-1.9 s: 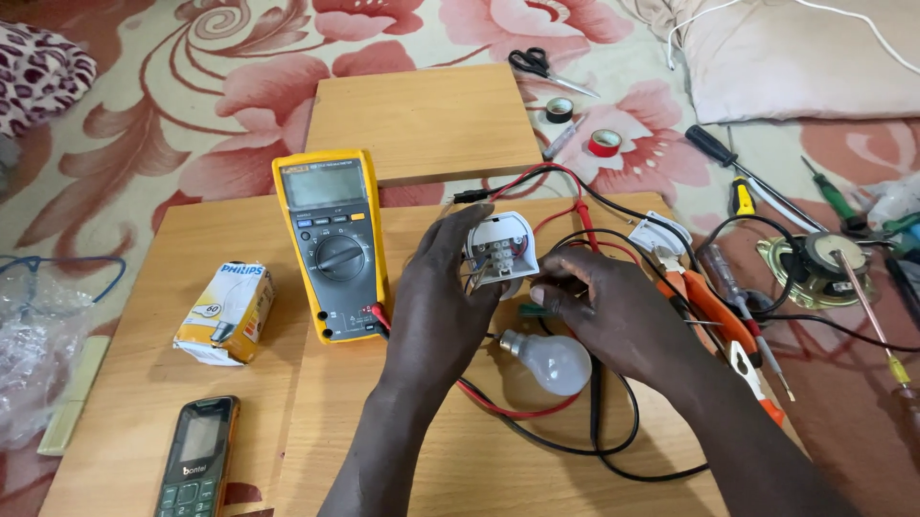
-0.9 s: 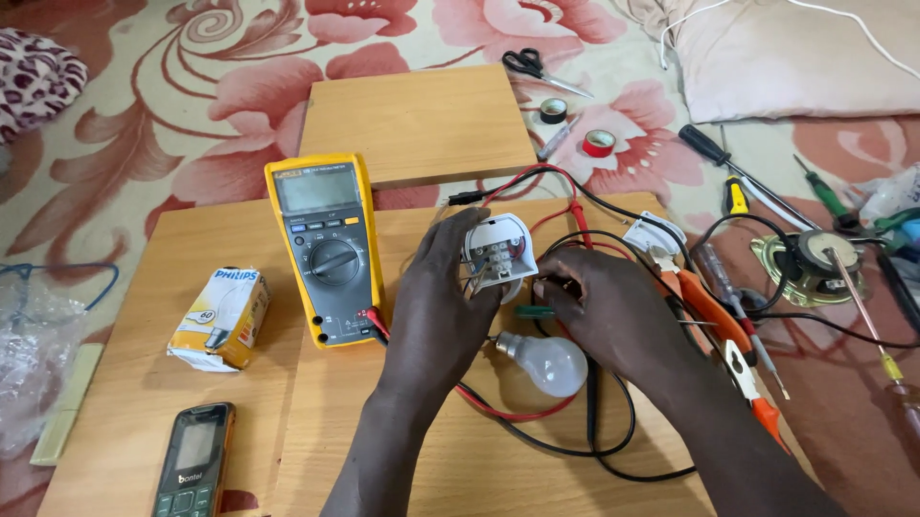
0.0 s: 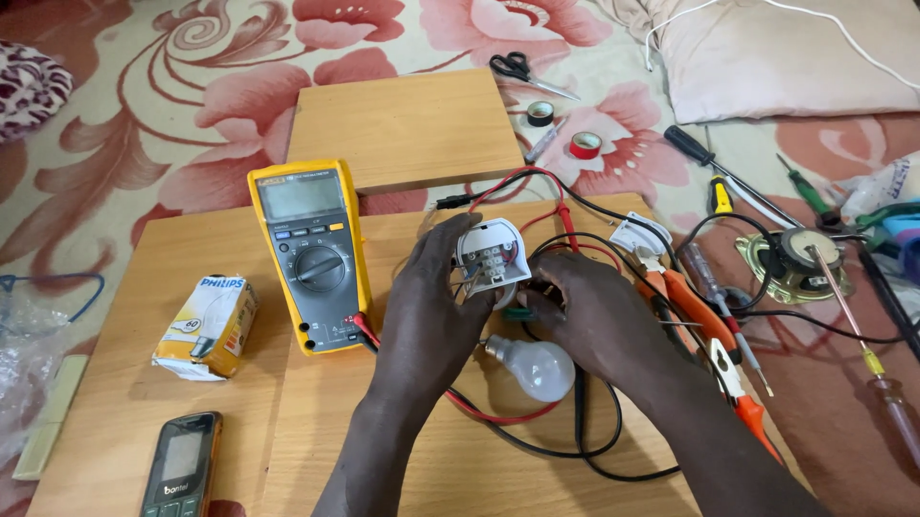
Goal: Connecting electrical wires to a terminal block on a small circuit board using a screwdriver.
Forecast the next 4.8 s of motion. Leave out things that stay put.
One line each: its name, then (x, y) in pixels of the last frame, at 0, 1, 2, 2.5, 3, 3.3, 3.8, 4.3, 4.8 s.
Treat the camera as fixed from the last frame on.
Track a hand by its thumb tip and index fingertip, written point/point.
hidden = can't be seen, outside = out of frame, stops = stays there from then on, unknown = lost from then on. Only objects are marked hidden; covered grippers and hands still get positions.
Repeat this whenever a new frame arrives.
white plastic housing with terminal block: (492, 257) (489, 258) (494, 260) (508, 263) (519, 265) (519, 261) (521, 256) (529, 258) (545, 262)
left hand: (493, 290)/(476, 211) (490, 292)/(472, 210) (497, 292)/(479, 212) (505, 295)/(491, 214) (516, 298)/(505, 216) (518, 294)/(510, 211) (526, 291)/(510, 208) (530, 290)/(520, 206) (547, 295)/(536, 209)
right hand: (523, 297)/(524, 278) (539, 279)/(531, 270) (560, 286)/(552, 277) (607, 274)/(602, 265) (652, 280)/(642, 271) (676, 288)/(664, 275) (741, 296)/(733, 285) (831, 305)/(829, 284) (831, 302)/(837, 279)

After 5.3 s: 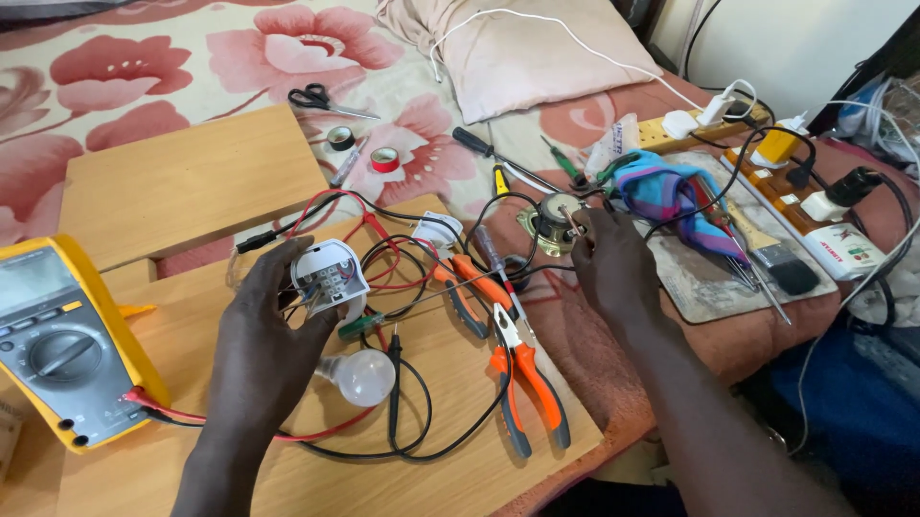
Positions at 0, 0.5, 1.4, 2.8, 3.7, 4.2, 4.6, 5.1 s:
white plastic housing with terminal block: (329, 277) (328, 278) (326, 278) (328, 277) (311, 283) (275, 291) (260, 293) (261, 293)
pink-handled screwdriver with yellow collar: hidden hidden hidden (604, 220) (477, 191) (367, 232) (332, 198) (334, 207)
left hand: (341, 310)/(307, 235) (341, 310)/(306, 235) (339, 312)/(305, 235) (338, 306)/(307, 243) (326, 307)/(292, 252) (294, 319)/(255, 253) (285, 316)/(242, 258) (269, 334)/(252, 261)
right hand: (585, 239)/(579, 216) (587, 239)/(580, 214) (581, 224)/(582, 212) (608, 121)/(618, 128) (488, 184)/(470, 155) (384, 255)/(383, 216) (385, 196)/(416, 160) (403, 170)/(437, 117)

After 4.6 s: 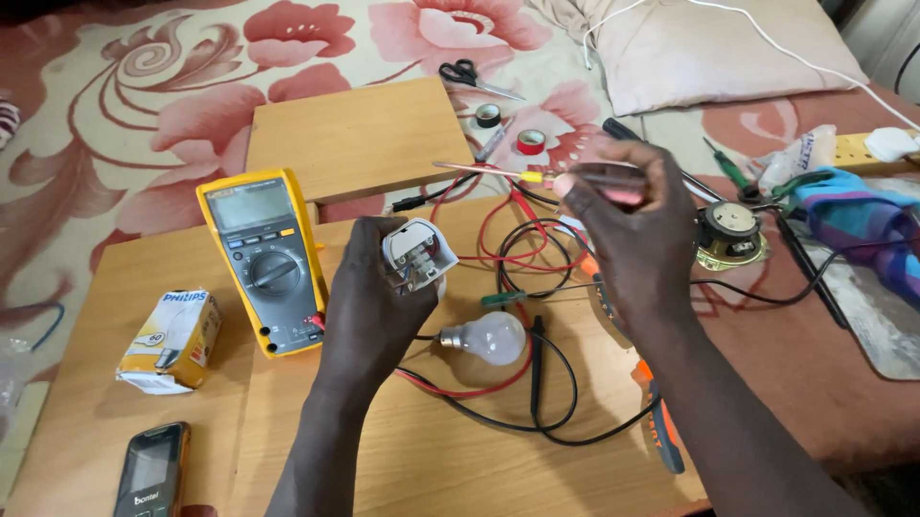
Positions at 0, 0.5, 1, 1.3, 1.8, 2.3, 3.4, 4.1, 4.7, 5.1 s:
white plastic housing with terminal block: (418, 256) (420, 256) (427, 258) (429, 251) (434, 248) stops
pink-handled screwdriver with yellow collar: (532, 177) (557, 187) (551, 195) (541, 195) (517, 205) (511, 207) (478, 212) (469, 209) (492, 203) (489, 202)
left hand: (438, 282)/(408, 220) (421, 295)/(416, 224) (430, 292)/(419, 226) (445, 280)/(425, 220) (449, 276)/(431, 214) (447, 278)/(429, 217) (448, 274)/(432, 219) (447, 276)/(429, 215) (442, 280)/(435, 215) (450, 274)/(431, 217)
right hand: (567, 183)/(602, 151) (613, 159)/(661, 108) (604, 165)/(658, 106) (589, 158)/(666, 85) (553, 179)/(629, 105) (538, 167)/(610, 108) (545, 170)/(567, 84) (527, 163)/(541, 74) (565, 144)/(582, 67) (565, 150)/(585, 61)

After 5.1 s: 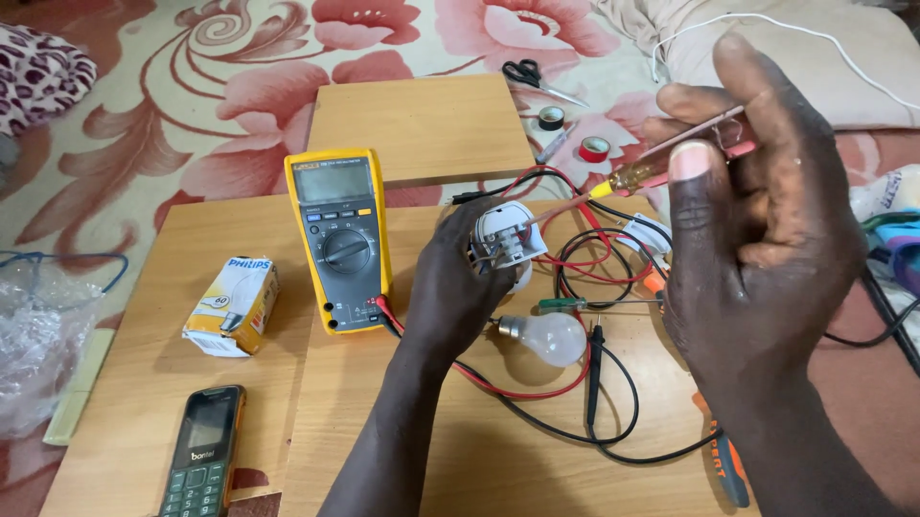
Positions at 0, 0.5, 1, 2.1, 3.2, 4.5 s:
pink-handled screwdriver with yellow collar: (601, 190) (600, 194) (609, 195) (634, 191) (634, 191) (655, 209)
right hand: (700, 141)/(739, 50) (714, 151)/(710, 73) (711, 148)/(726, 72) (596, 189)/(631, 159) (589, 190)/(626, 134) (630, 216)/(656, 225)

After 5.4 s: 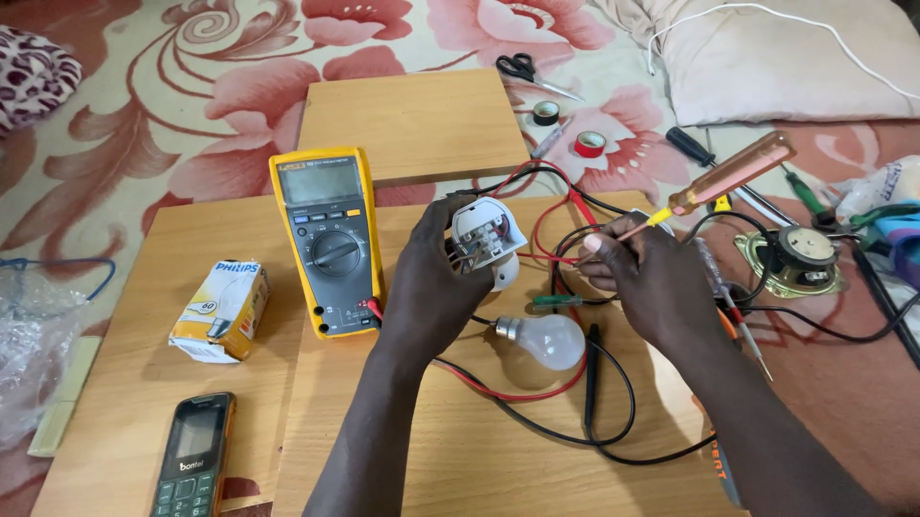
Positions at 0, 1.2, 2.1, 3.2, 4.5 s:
pink-handled screwdriver with yellow collar: (660, 217) (681, 208) (678, 205) (658, 184) (748, 145)
left hand: (493, 273)/(474, 192) (491, 279)/(473, 204) (491, 272)/(469, 215) (495, 272)/(470, 208) (495, 270)/(475, 204)
right hand: (600, 237)/(605, 249) (622, 244)/(635, 232) (605, 250)/(624, 234) (589, 278)/(611, 244) (661, 199)/(681, 172)

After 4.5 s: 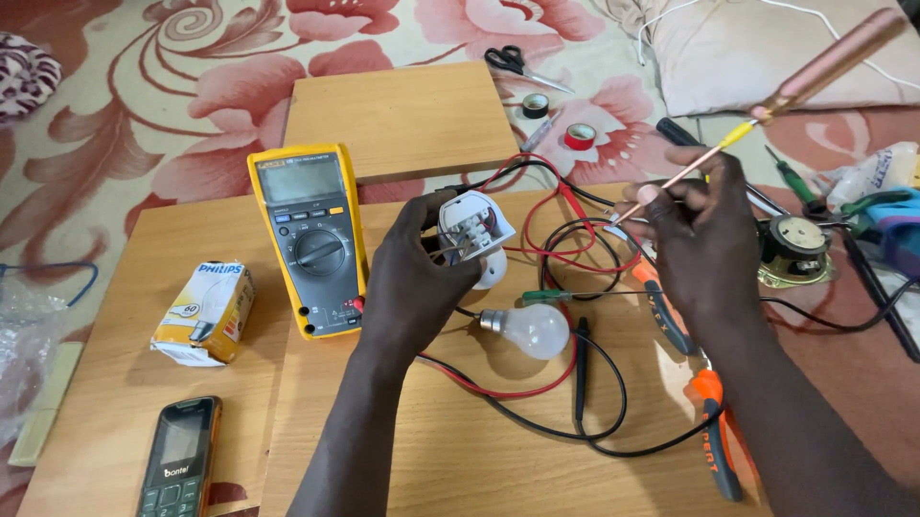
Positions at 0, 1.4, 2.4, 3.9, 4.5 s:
white plastic housing with terminal block: (474, 230) (485, 235) stops
pink-handled screwdriver with yellow collar: (736, 135) (649, 183) (602, 194) (565, 250) (697, 125)
right hand: (650, 191)/(669, 164) (644, 197)/(651, 226) (622, 211)/(617, 211) (577, 273)/(572, 273) (658, 154)/(662, 145)

